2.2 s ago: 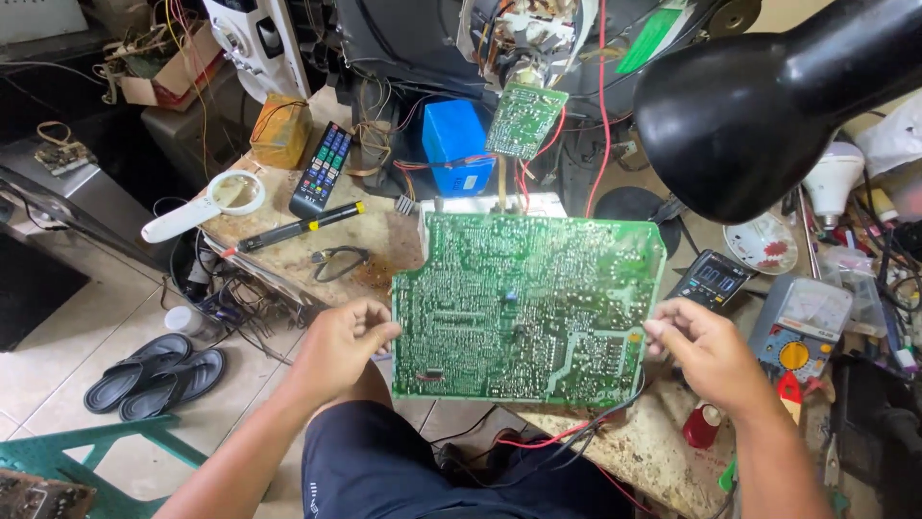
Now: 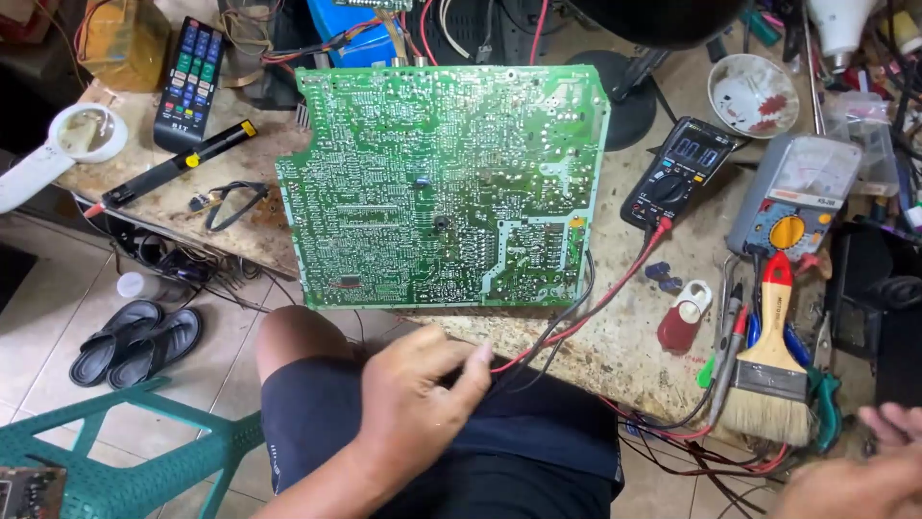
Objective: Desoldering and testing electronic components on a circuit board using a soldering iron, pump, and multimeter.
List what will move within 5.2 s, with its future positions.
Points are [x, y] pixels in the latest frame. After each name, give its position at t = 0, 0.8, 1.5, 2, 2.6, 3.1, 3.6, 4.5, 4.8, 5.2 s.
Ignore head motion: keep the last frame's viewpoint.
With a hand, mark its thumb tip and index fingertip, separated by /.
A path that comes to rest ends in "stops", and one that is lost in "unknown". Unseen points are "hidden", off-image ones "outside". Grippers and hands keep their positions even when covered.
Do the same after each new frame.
soldering iron: hidden [622, 305] [589, 283] [587, 283] [587, 282] [586, 281] [586, 280] [586, 279] [587, 278] [604, 282]
thin metal pick tool: hidden [400, 340] [428, 260] [434, 256] [435, 256] [433, 257] [437, 254] [440, 254] [438, 254] [419, 256]
left hand: [482, 344]/[480, 356] [444, 313]/[443, 310] [450, 233]/[442, 222] [457, 232]/[449, 221] [459, 233]/[450, 222] [459, 232]/[450, 223] [459, 230]/[452, 222] [465, 231]/[456, 223] [464, 231]/[455, 223] [435, 236]/[434, 225]
right hand: [847, 468]/[903, 413] [577, 347]/[591, 352] [627, 307]/[610, 279] [615, 304]/[605, 281] [617, 302]/[607, 278] [618, 301]/[606, 277] [618, 299]/[607, 277] [618, 299]/[608, 276] [618, 300]/[608, 276] [631, 306]/[620, 282]

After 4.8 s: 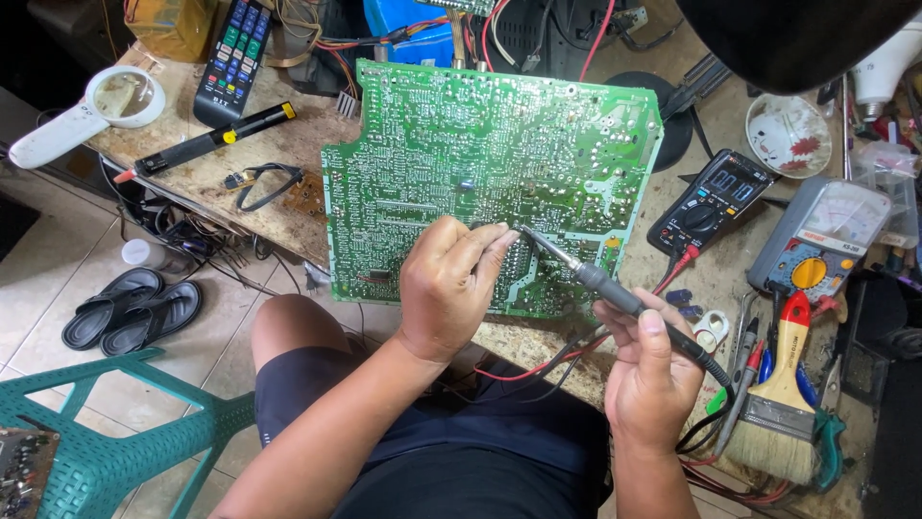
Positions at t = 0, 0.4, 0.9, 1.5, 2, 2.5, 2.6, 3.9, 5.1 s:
soldering iron: [619, 296] [637, 302] [611, 298] [610, 297] [610, 296] [609, 294] [609, 294] [571, 325] [573, 325]
left hand: [509, 236]/[501, 228] [482, 238]/[482, 227] [487, 235]/[486, 230] [492, 236]/[492, 229] stops
right hand: [650, 321]/[640, 296] [664, 329]/[652, 303] [645, 322]/[634, 300] [643, 321]/[631, 297] [644, 320]/[631, 296] [644, 319]/[631, 295] [643, 319]/[631, 295] [577, 349]/[578, 340] [575, 351]/[579, 340]

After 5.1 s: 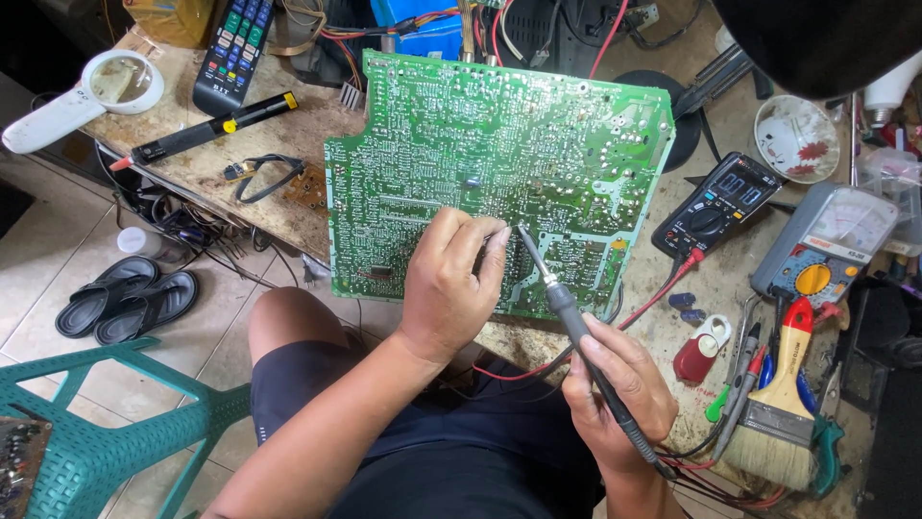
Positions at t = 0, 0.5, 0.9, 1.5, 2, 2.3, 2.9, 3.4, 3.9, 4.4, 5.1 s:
soldering iron: [578, 329] [623, 313] [619, 312] [616, 314] [584, 329] [577, 331] [592, 335] [824, 430] outside outside outside
thin metal pick tool: [481, 255] [486, 257] [486, 257] [488, 257] [488, 258] [489, 257] [424, 367] hidden hidden hidden hidden
left hand: [501, 233]/[500, 227] [511, 229]/[508, 222] [511, 227]/[509, 224] [513, 227]/[510, 225] [514, 227]/[510, 224] [515, 228]/[512, 223] [428, 356]/[426, 342] [422, 353]/[417, 355] [412, 348]/[417, 353] [425, 344]/[424, 326] [432, 341]/[421, 342]
right hand: [579, 355]/[584, 344] [636, 341]/[647, 318] [632, 338]/[641, 314] [628, 346]/[641, 324] [587, 362]/[597, 341] [573, 361]/[584, 348] [598, 372]/[612, 352] [853, 476]/[869, 456] outside outside outside

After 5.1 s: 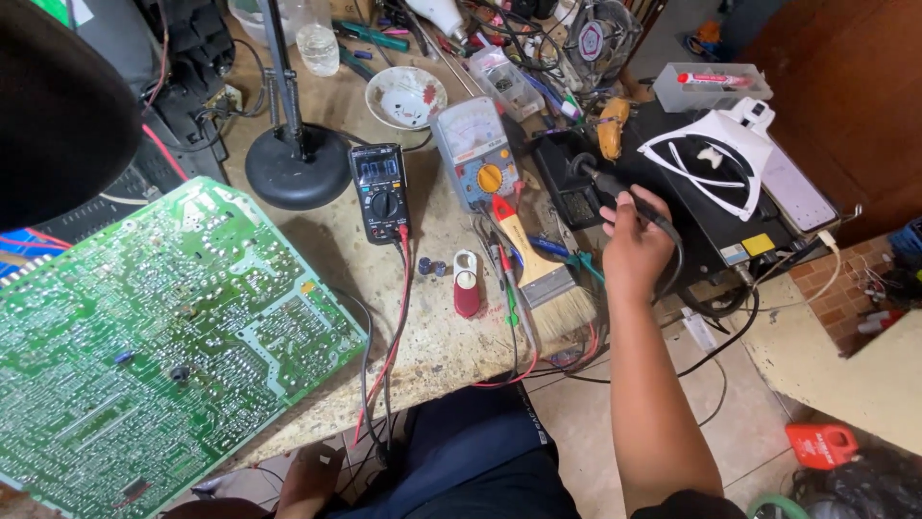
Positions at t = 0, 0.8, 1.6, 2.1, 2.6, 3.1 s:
paintbrush with red-tipped wooden handle: [537, 270] [537, 270] [537, 270] [537, 270] [537, 270] [544, 248]
orange-handled tool: [612, 128] [612, 128] [603, 118] stops
left hand: [343, 449]/[339, 457] [334, 458]/[330, 449] [331, 458]/[322, 472] [324, 475]/[312, 468] [324, 496]/[329, 498] [322, 481]/[317, 471]
right hand: [628, 200]/[629, 191] [611, 127]/[576, 94] [611, 118]/[631, 94] [589, 83]/[595, 41] [550, 256]/[560, 240] [526, 283]/[563, 228]

